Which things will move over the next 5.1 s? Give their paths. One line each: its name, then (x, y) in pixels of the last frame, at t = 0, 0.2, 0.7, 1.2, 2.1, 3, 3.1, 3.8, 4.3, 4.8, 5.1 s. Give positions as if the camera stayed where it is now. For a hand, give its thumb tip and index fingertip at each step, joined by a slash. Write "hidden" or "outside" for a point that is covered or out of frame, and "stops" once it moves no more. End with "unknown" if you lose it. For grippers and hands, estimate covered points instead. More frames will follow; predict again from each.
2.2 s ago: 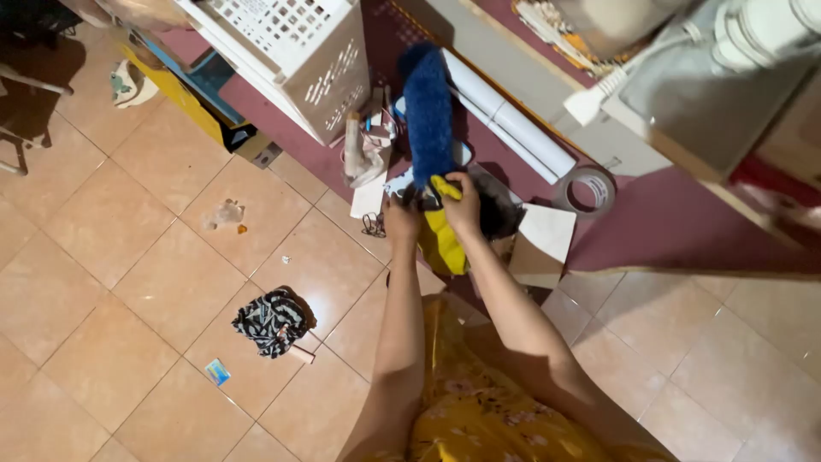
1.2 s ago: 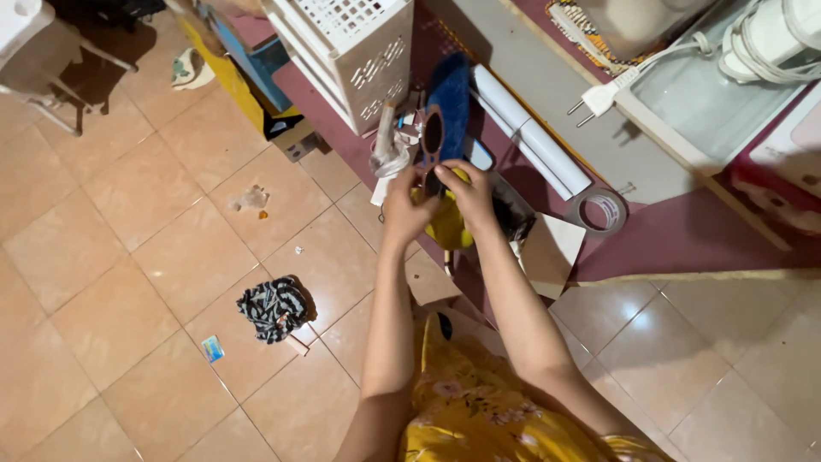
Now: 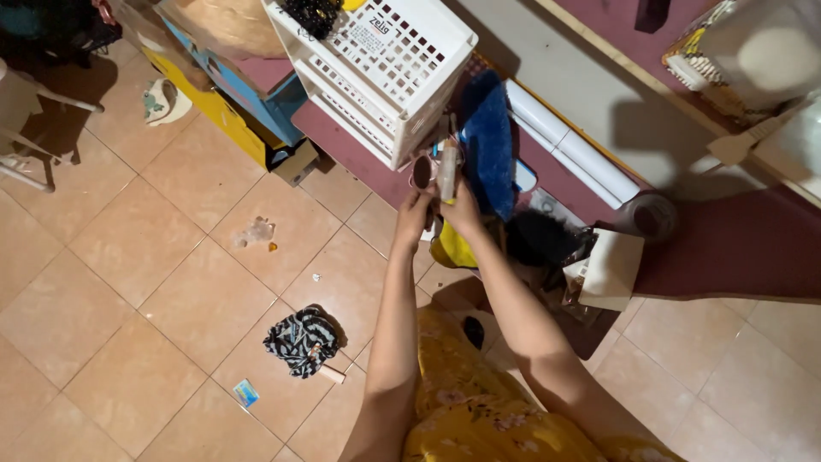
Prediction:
yellow and grey cloth: (453, 246) (460, 241) (501, 240) (508, 230) (505, 225) (497, 235) stops
sunglasses: (423, 182) (435, 179) (489, 189) (480, 192) hidden hidden hidden hidden hidden hidden hidden
clear spray bottle: (448, 173) (464, 172) (528, 167) (519, 154) (522, 156) (506, 152) stops
pink cord: hidden hidden (427, 163) (427, 163) (445, 164) (450, 178) (442, 181) (458, 180) (475, 180) (445, 206) (406, 221)
left hand: (430, 189)/(435, 195) (441, 183)/(448, 185) (488, 192)/(483, 187) (472, 184)/(461, 180) (450, 172)/(445, 156) (454, 197)/(453, 185) (450, 201)/(452, 191) (430, 170)/(418, 173) (427, 187)/(404, 181) (423, 196)/(432, 190) (370, 230)/(381, 215)
right hand: (433, 196)/(447, 163) (450, 184)/(462, 165) (505, 178)/(523, 165) (495, 173)/(513, 158) (495, 170)/(514, 154) (461, 182)/(460, 175) (445, 183)/(439, 178) (474, 168)/(466, 168) (501, 159)/(488, 160) (448, 193)/(445, 169) (436, 218)/(436, 216)

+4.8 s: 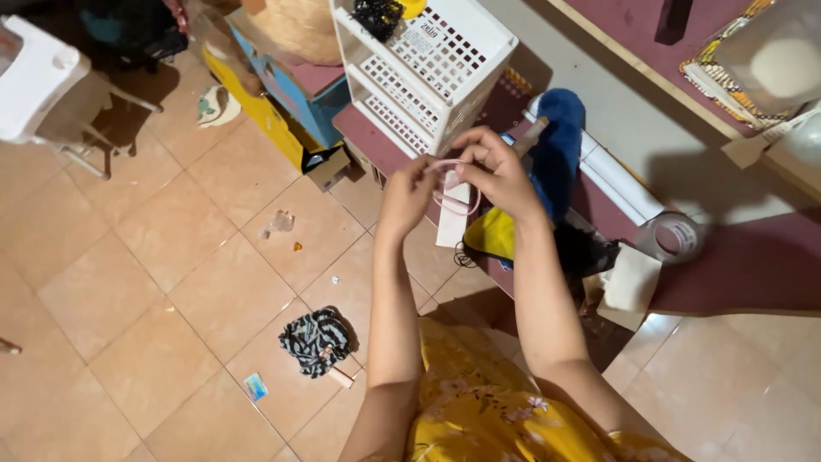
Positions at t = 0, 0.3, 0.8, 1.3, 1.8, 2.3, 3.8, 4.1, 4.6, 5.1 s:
clear spray bottle: (527, 137) (527, 137) (527, 137) (527, 137) (527, 137) (527, 137) (527, 137) (527, 137) (520, 117) (512, 93)
pink cord: (454, 186) (417, 191) (390, 241) (361, 258) (336, 228) (368, 251) (449, 183) (484, 173) hidden hidden
long blue and white case: (510, 151) (510, 151) (510, 151) (510, 151) (510, 151) (510, 151) (510, 151) (510, 151) (510, 151) (517, 132)
left hand: (434, 174)/(444, 171) (383, 190)/(394, 179) (347, 259)/(359, 261) (382, 277)/(356, 250) (276, 259)/(283, 243) (362, 266)/(335, 234) (453, 188)/(448, 193) (459, 162)/(437, 154) (503, 147)/(484, 114) (511, 123)/(499, 103)
right hand: (458, 169)/(457, 147) (444, 192)/(444, 190) (410, 222)/(408, 211) (365, 253)/(357, 244) (367, 220)/(360, 206) (360, 257)/(365, 252) (463, 187)/(452, 179) (495, 160)/(493, 155) (501, 140)/(525, 114) (512, 138)/(523, 120)

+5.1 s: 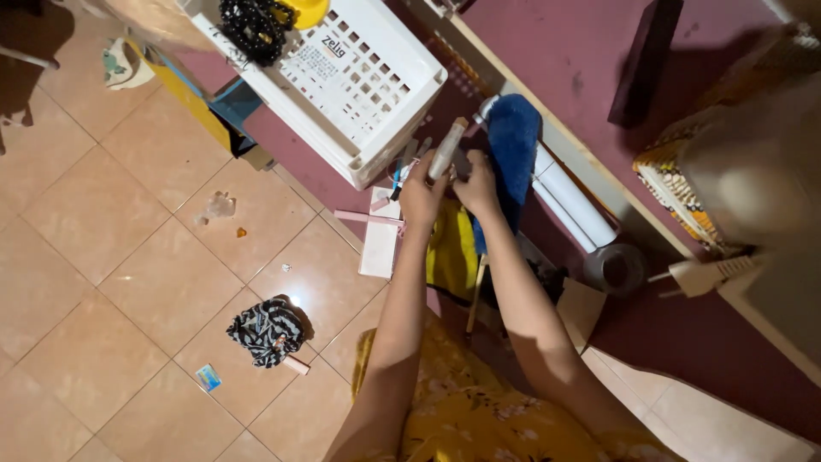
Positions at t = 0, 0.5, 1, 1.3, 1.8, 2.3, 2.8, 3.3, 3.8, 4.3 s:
fluffy blue duster: (512, 160) (512, 160) (512, 160) (512, 160) (512, 160) (512, 160) (512, 160) (501, 145) (515, 122) (266, 246)
clear spray bottle: (445, 150) (443, 158) (436, 172) stops
long blue and white case: (462, 163) (472, 144) (496, 185) (466, 204) (404, 233) (465, 226) (493, 237) (441, 232) (419, 211) (286, 193)
left hand: (449, 173)/(434, 149) (449, 177)/(435, 151) (421, 189)/(407, 163) (429, 222)/(441, 216) (394, 281)/(393, 249) (399, 249)/(426, 224) (465, 242)/(489, 248) (403, 246)/(421, 223) (389, 231)/(429, 226) (304, 250)/(311, 232)
right hand: (455, 173)/(467, 152) (462, 164)/(486, 143) (488, 189)/(506, 167) (484, 203)/(467, 178) (414, 234)/(413, 211) (463, 246)/(464, 223) (492, 245)/(495, 232) (477, 209)/(520, 196) (504, 221)/(534, 203) (360, 272)/(366, 241)

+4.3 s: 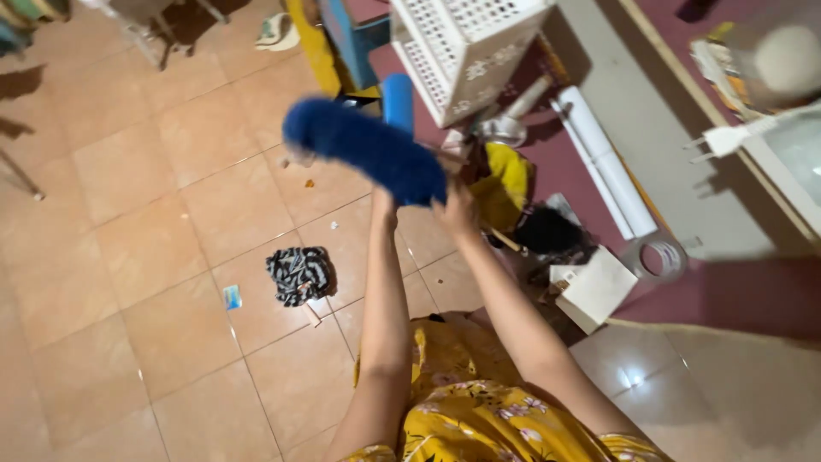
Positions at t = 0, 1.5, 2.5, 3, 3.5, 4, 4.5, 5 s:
fluffy blue duster: (367, 148) (301, 118) (263, 176) (265, 165) (384, 55) (264, 156) (439, 83) (617, 168)
long blue and white case: (398, 113) (304, 168) (291, 132) (303, 130) (346, 139) (277, 112) (357, 134) (482, 164)
left hand: (393, 163)/(399, 158) (320, 190)/(303, 174) (310, 185)/(307, 176) (320, 193)/(319, 189) (348, 195)/(324, 159) (319, 183)/(313, 172) (376, 195)/(342, 155) (495, 216)/(469, 182)
right hand: (432, 194)/(448, 167) (354, 173)/(357, 171) (331, 201)/(337, 192) (330, 195)/(343, 191) (341, 132)/(347, 130) (331, 189)/(337, 184) (433, 135)/(440, 136) (562, 220)/(584, 223)

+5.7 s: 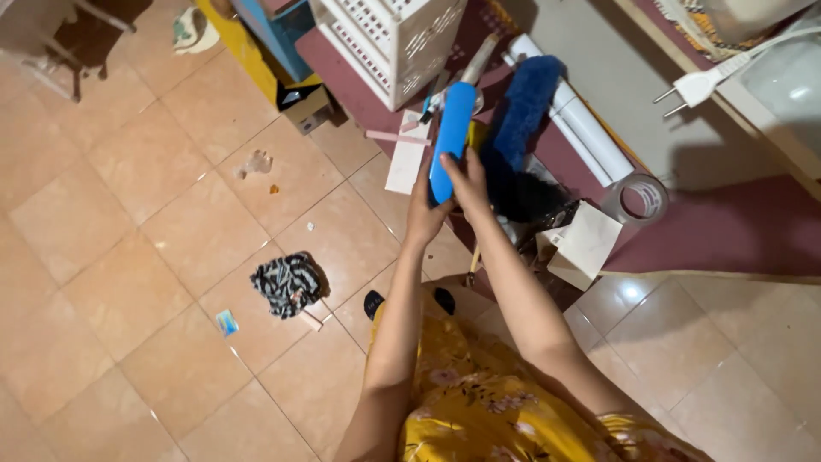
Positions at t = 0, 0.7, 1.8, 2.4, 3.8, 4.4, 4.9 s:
clear spray bottle: (476, 64) (476, 64) (476, 64) (476, 64) (476, 64) (475, 78) (458, 78)
long blue and white case: (452, 141) (390, 145) (379, 132) (346, 159) (376, 190) (385, 176) (355, 159)
left hand: (453, 199)/(431, 154) (362, 210)/(358, 196) (272, 179)/(277, 171) (245, 186)/(282, 154) (328, 154)/(367, 152) (341, 143)/(373, 137) (300, 136)/(329, 123)
right hand: (442, 155)/(448, 147) (388, 149)/(397, 132) (387, 127)/(403, 128) (367, 150)/(402, 149) (381, 181)/(394, 165) (452, 102)/(500, 72) (442, 86)/(458, 63)

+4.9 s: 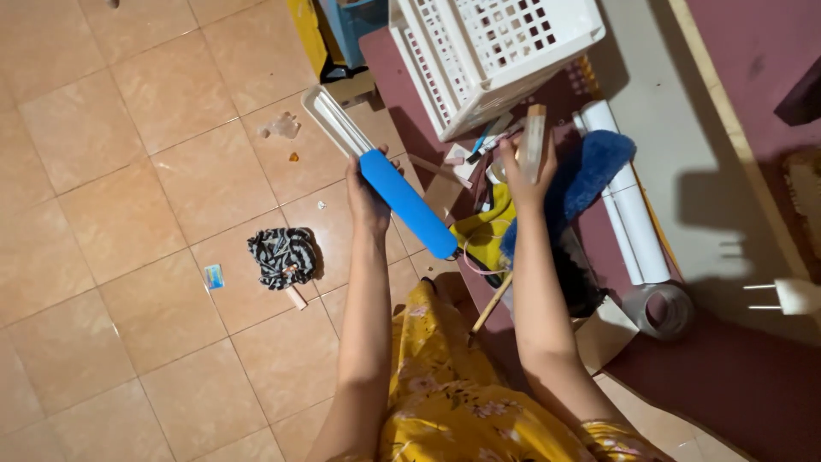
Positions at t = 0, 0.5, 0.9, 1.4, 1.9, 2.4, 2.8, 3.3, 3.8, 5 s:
yellow and grey cloth: (489, 228) (489, 228) (489, 228) (489, 228) (489, 228) (489, 228) (489, 228) (489, 228) (509, 189) (381, 245)
clear spray bottle: (529, 146) (380, 242) (296, 283) (281, 297) (268, 286) (403, 254) (525, 209) (485, 182) (458, 161) (458, 161)
long blue and white case: (396, 193) (311, 192) (241, 207) (209, 209) (266, 200) (358, 214) (432, 228) (445, 225) (431, 223) (358, 191)
left hand: (348, 155)/(379, 148) (253, 171)/(278, 151) (176, 215)/(183, 191) (138, 226)/(148, 200) (215, 188)/(237, 172) (316, 178)/(332, 174) (403, 181)/(419, 184) (414, 181)/(431, 182) (399, 180)/(416, 183) (330, 185)/(341, 175)
right hand: (506, 142)/(530, 124) (381, 244)/(363, 210) (301, 274)/(295, 249) (293, 278)/(285, 258) (287, 262)/(280, 244) (394, 236)/(409, 208) (497, 197)/(534, 175) (452, 179)/(496, 151) (474, 207)/(491, 189) (426, 225)/(423, 225)

